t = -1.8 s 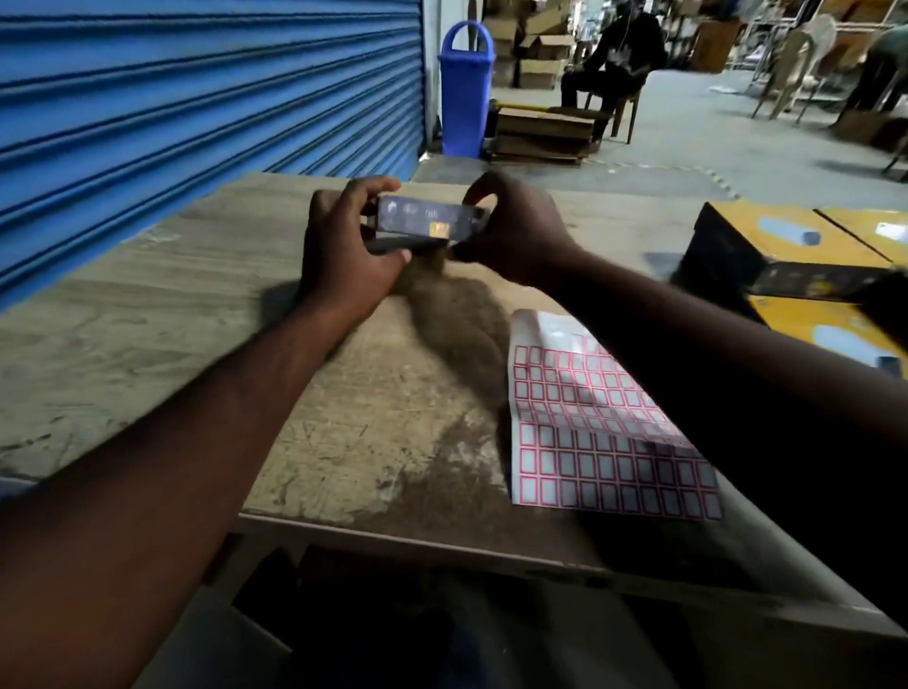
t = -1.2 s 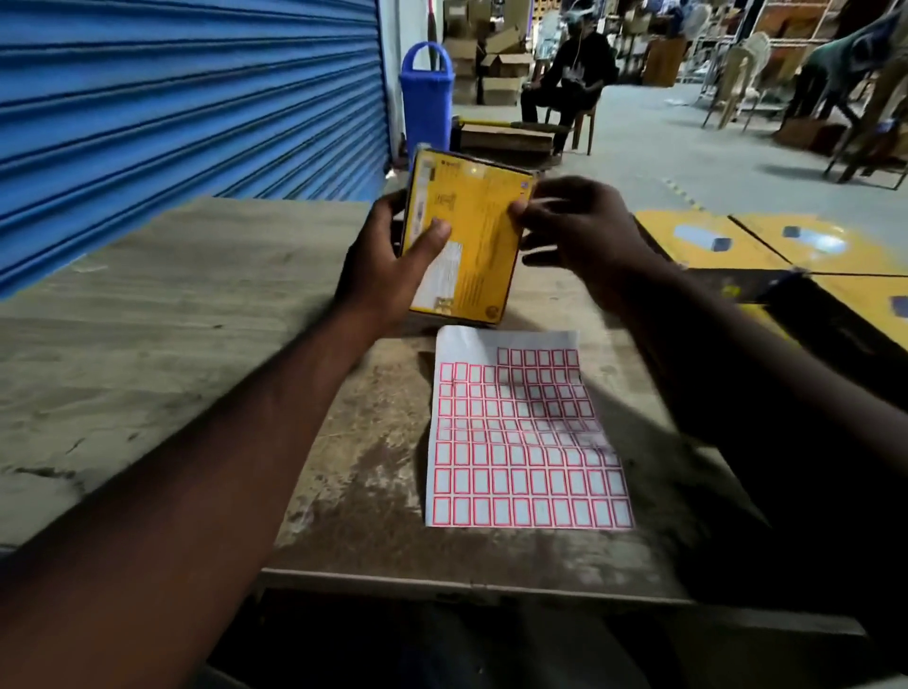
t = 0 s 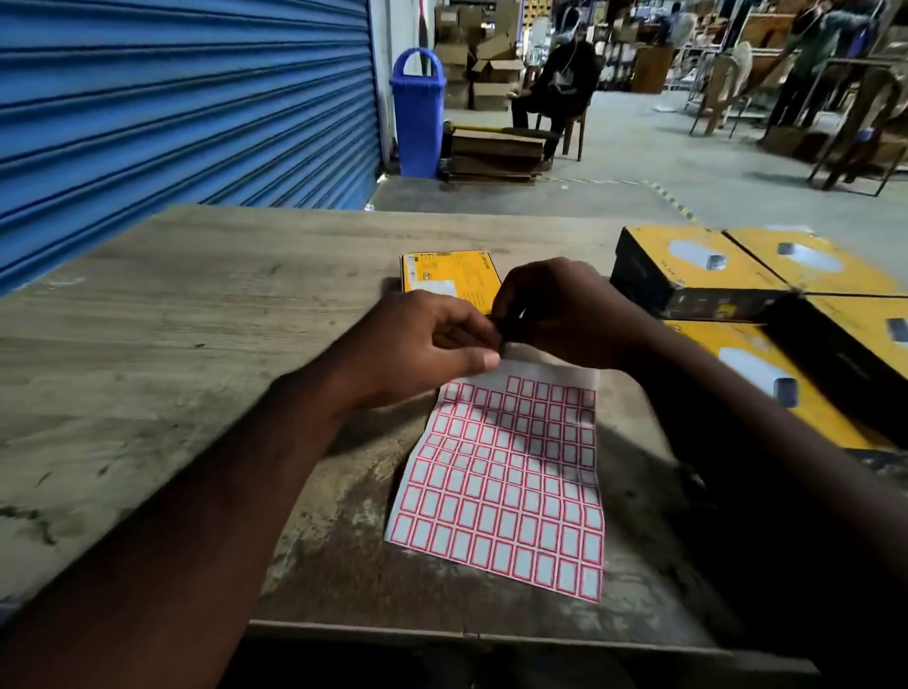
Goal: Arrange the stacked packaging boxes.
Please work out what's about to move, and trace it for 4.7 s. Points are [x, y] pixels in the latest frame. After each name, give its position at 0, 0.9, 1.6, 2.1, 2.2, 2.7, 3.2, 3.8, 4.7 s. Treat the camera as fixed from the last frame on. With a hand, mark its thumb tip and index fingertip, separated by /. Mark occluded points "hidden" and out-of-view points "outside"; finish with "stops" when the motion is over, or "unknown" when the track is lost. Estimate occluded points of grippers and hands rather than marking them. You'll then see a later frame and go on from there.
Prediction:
sheet of red-bordered labels: [508, 469] [494, 433] [493, 435] [495, 437] [493, 438] [497, 441] [502, 441] [508, 456] [508, 456]
small red-bordered sticker: [514, 385] [514, 385] [469, 358] [469, 359] [469, 360] [471, 364] [474, 365] [480, 329] [459, 321]
left hand: [494, 359]/[498, 343] [449, 343]/[442, 330] [442, 353]/[448, 336] [444, 350]/[453, 334] [441, 351]/[449, 334] [444, 354]/[455, 332] [462, 390]/[467, 336] [432, 313]/[427, 302] [435, 324]/[430, 294]
right hand: [499, 327]/[495, 321] [475, 365]/[464, 331] [468, 372]/[458, 347] [469, 371]/[448, 340] [469, 371]/[449, 345] [475, 368]/[452, 341] [481, 354]/[466, 352] [493, 322]/[469, 299] [484, 308]/[463, 306]

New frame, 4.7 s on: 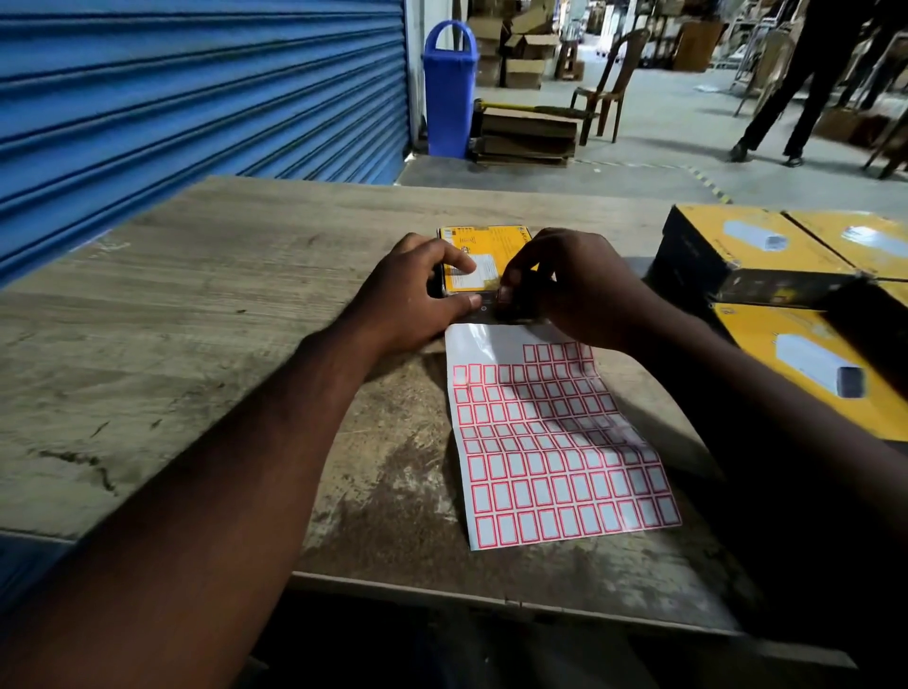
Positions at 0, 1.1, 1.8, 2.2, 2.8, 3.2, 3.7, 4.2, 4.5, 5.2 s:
yellow and black packaging box: [487, 264] [497, 262] [490, 237] [491, 244] [497, 239] [491, 232] [504, 223] [540, 229] [528, 231] [510, 226]
small red-bordered sticker: [504, 294] [513, 292] [487, 249] [485, 250] [497, 255] [496, 249] [504, 262] [534, 280] [525, 271] [517, 271]
left hand: [475, 298]/[471, 267] [470, 307]/[467, 259] [492, 253]/[467, 224] [485, 246]/[466, 224] [481, 244]/[474, 217] [491, 243]/[465, 214] [489, 259]/[477, 209] [513, 282]/[512, 219] [505, 279]/[498, 222] [499, 248]/[475, 215]
right hand: [527, 283]/[504, 281] [515, 299]/[520, 260] [507, 255]/[517, 231] [510, 258]/[515, 236] [515, 252]/[533, 242] [518, 243]/[524, 235] [515, 256]/[542, 249] [556, 282]/[540, 266] [531, 261]/[563, 261] [523, 257]/[561, 239]

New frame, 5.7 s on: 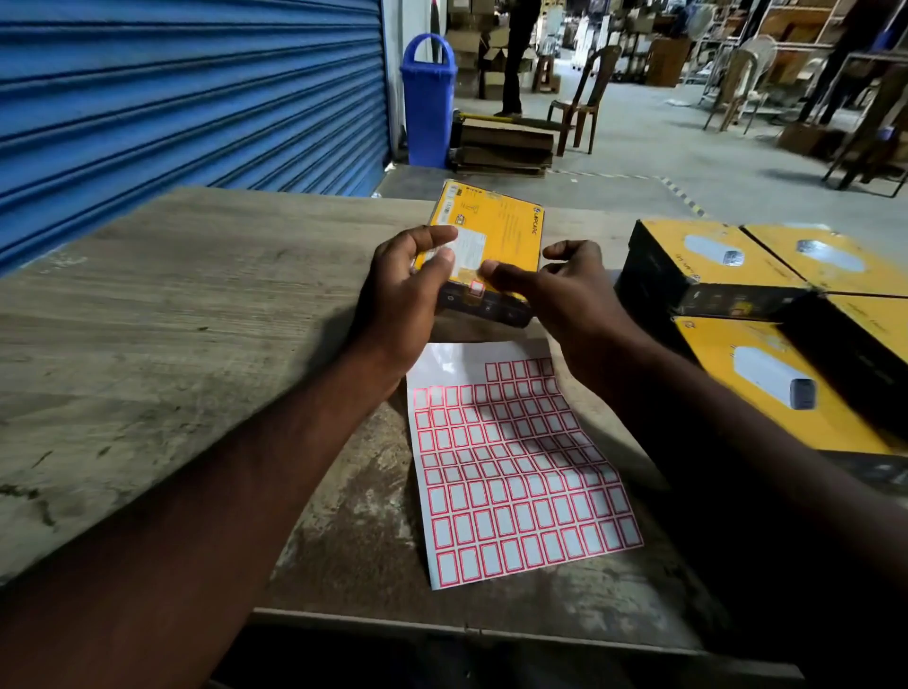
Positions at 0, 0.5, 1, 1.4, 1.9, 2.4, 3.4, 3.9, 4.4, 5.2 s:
yellow and black packaging box: [485, 247] [477, 249] [469, 247] [474, 224] [461, 242] [460, 264] [491, 275] [475, 278] stops
sheet of red-bordered labels: [509, 459] [509, 459] [509, 459] [509, 459] [509, 459] [509, 459] [467, 445] [443, 417] stops
left hand: [458, 251]/[465, 234] [468, 264]/[442, 222] [436, 231]/[446, 234] [446, 262]/[419, 218] [429, 209]/[462, 241] [417, 260]/[406, 226] [483, 311]/[435, 281] [422, 310]/[433, 310] [446, 331]/[457, 313] [439, 317]/[455, 305]
right hand: [489, 272]/[539, 250] [486, 248]/[529, 244] [486, 298]/[523, 258] [503, 271]/[529, 246] [457, 319]/[508, 225] [488, 307]/[485, 257] [529, 278]/[525, 275] [487, 283]/[495, 272] [474, 325]/[475, 301] [459, 346]/[450, 310]

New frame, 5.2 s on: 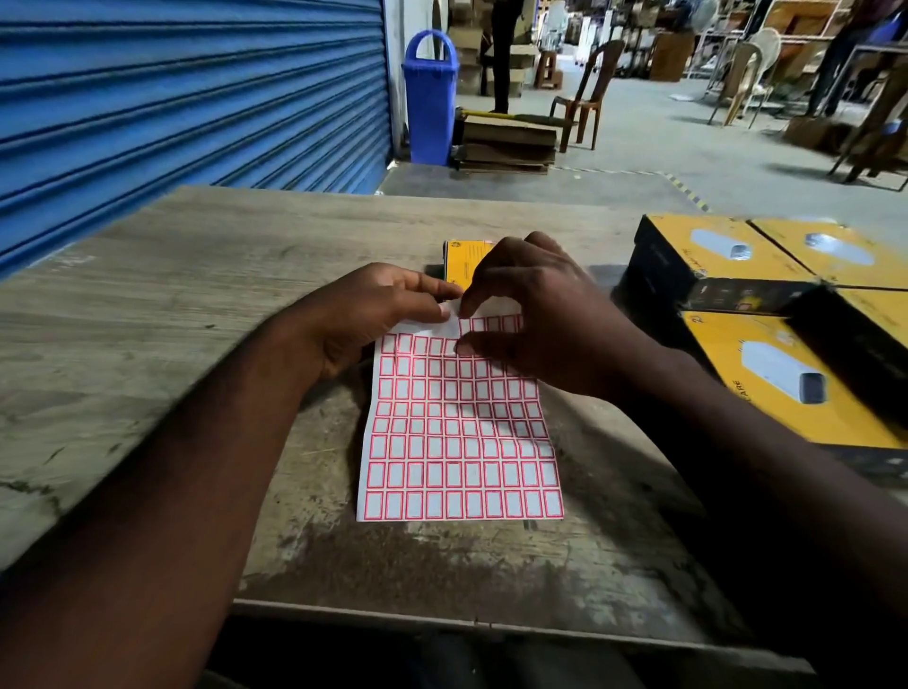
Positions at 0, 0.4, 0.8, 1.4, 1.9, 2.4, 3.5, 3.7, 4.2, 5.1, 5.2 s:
sheet of red-bordered labels: [457, 412] [476, 411] [477, 408] [484, 408] [491, 406] [491, 408] [485, 411] [488, 413] [486, 433] stops
small red-bordered sticker: [465, 327] [465, 327] [465, 327] [463, 324] [471, 322] [475, 325] [473, 331] [477, 328] [488, 303] [495, 314] [494, 315]
left hand: [445, 312]/[460, 300] [434, 312]/[457, 308] [440, 320]/[453, 328] [442, 316]/[457, 318] [450, 319]/[467, 313] [454, 322]/[468, 313] [450, 320]/[463, 310] [462, 338]/[473, 306] [479, 347]/[478, 314] [463, 312]/[465, 279] [467, 317]/[469, 287]
right hand: [465, 341]/[456, 305] [463, 334]/[453, 297] [461, 335]/[453, 292] [467, 340]/[454, 305] [469, 336]/[468, 308] [469, 345]/[470, 320] [477, 340]/[473, 324] [486, 325]/[470, 318] [504, 298]/[494, 294] [514, 310]/[504, 312] [513, 312]/[502, 311]

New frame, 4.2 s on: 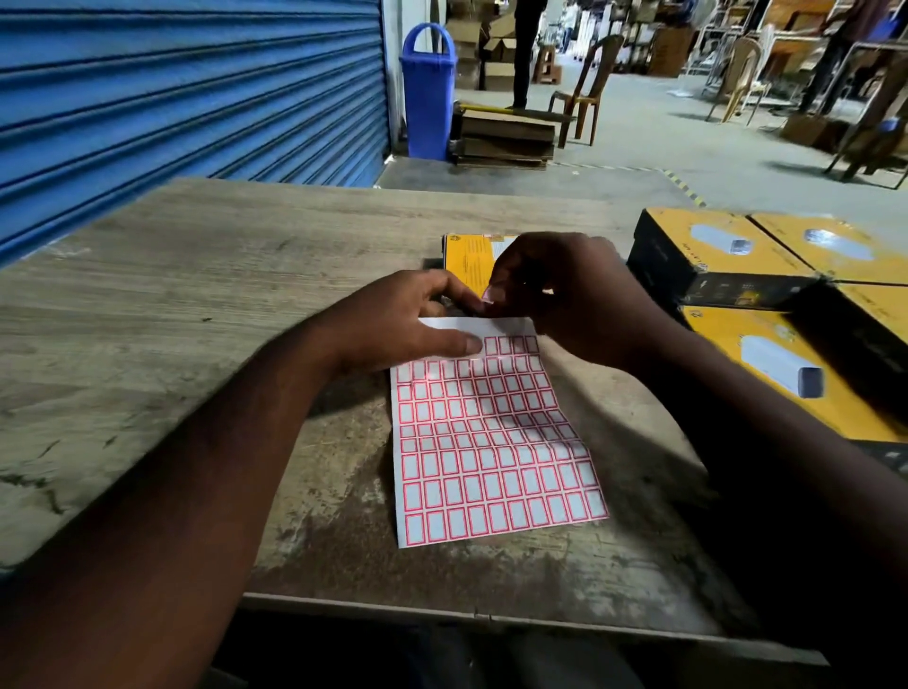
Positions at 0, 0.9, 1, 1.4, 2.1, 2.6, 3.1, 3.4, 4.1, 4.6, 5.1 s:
yellow and black packaging box: [487, 269] [487, 275] [485, 275] [483, 274] [481, 275] [480, 270] [484, 272] [490, 274] [474, 257] [474, 256] [471, 221]
small red-bordered sticker: hidden hidden hidden hidden hidden hidden hidden [491, 235] hidden hidden [485, 176]
small red-bordered sticker: [490, 296] [500, 306] [499, 308] [498, 303] [495, 306] [495, 305] [495, 304] [497, 301] [469, 274] [473, 267] [468, 253]
left hand: [479, 342]/[477, 309] [462, 306]/[464, 273] [466, 312]/[468, 281] [465, 311]/[467, 278] [469, 312]/[469, 277] [465, 314]/[466, 277] [467, 318]/[464, 280] [462, 307]/[460, 277] [453, 273]/[450, 244] [468, 262]/[450, 244] [465, 239]/[445, 227]
right hand: [504, 293]/[493, 288] [513, 305]/[504, 307] [512, 306]/[501, 305] [501, 304]/[490, 294] [495, 300]/[487, 290] [478, 306]/[483, 278] [494, 313]/[496, 272] [512, 306]/[525, 259] [484, 277]/[503, 250] [503, 268]/[513, 240] [498, 265]/[516, 221]

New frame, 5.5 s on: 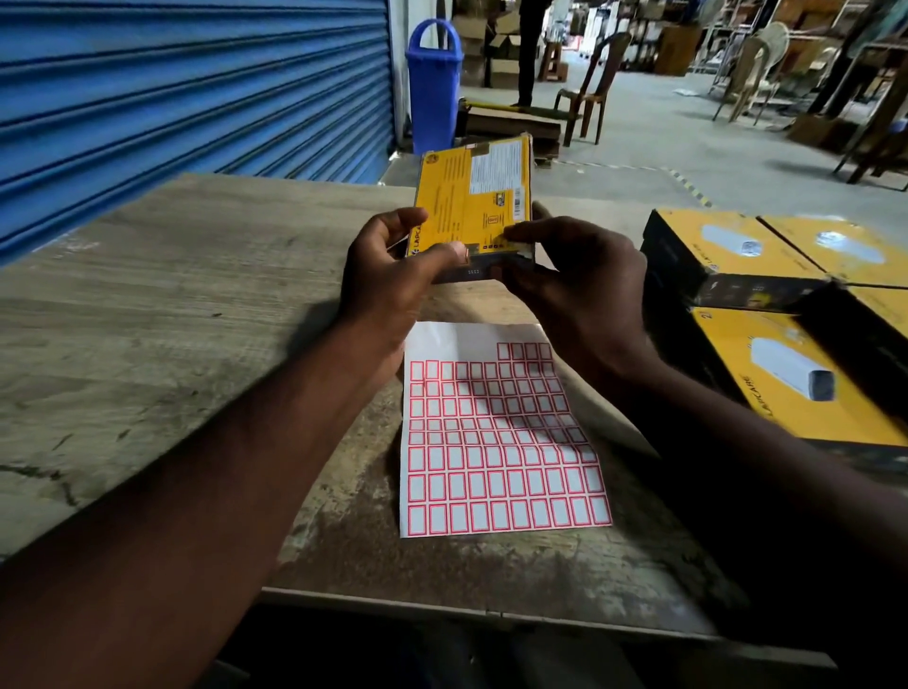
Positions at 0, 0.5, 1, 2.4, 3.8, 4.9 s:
yellow and black packaging box: [474, 206] [472, 206] [510, 206] [511, 226] [755, 345] [831, 351]
small red-bordered sticker: [481, 148] [477, 148] [528, 147] [528, 181] hidden hidden
small red-bordered sticker: [467, 254] [463, 257] hidden [503, 260] hidden hidden
left hand: [464, 245]/[426, 216] [436, 236]/[407, 223] [472, 245]/[442, 220] [471, 237]/[453, 198] [705, 319]/[694, 330] [808, 398]/[748, 302]
right hand: [504, 265]/[514, 230] [492, 264]/[551, 203] [494, 269]/[536, 237] [528, 238]/[516, 250] [792, 310]/[813, 298] [849, 342]/[834, 338]

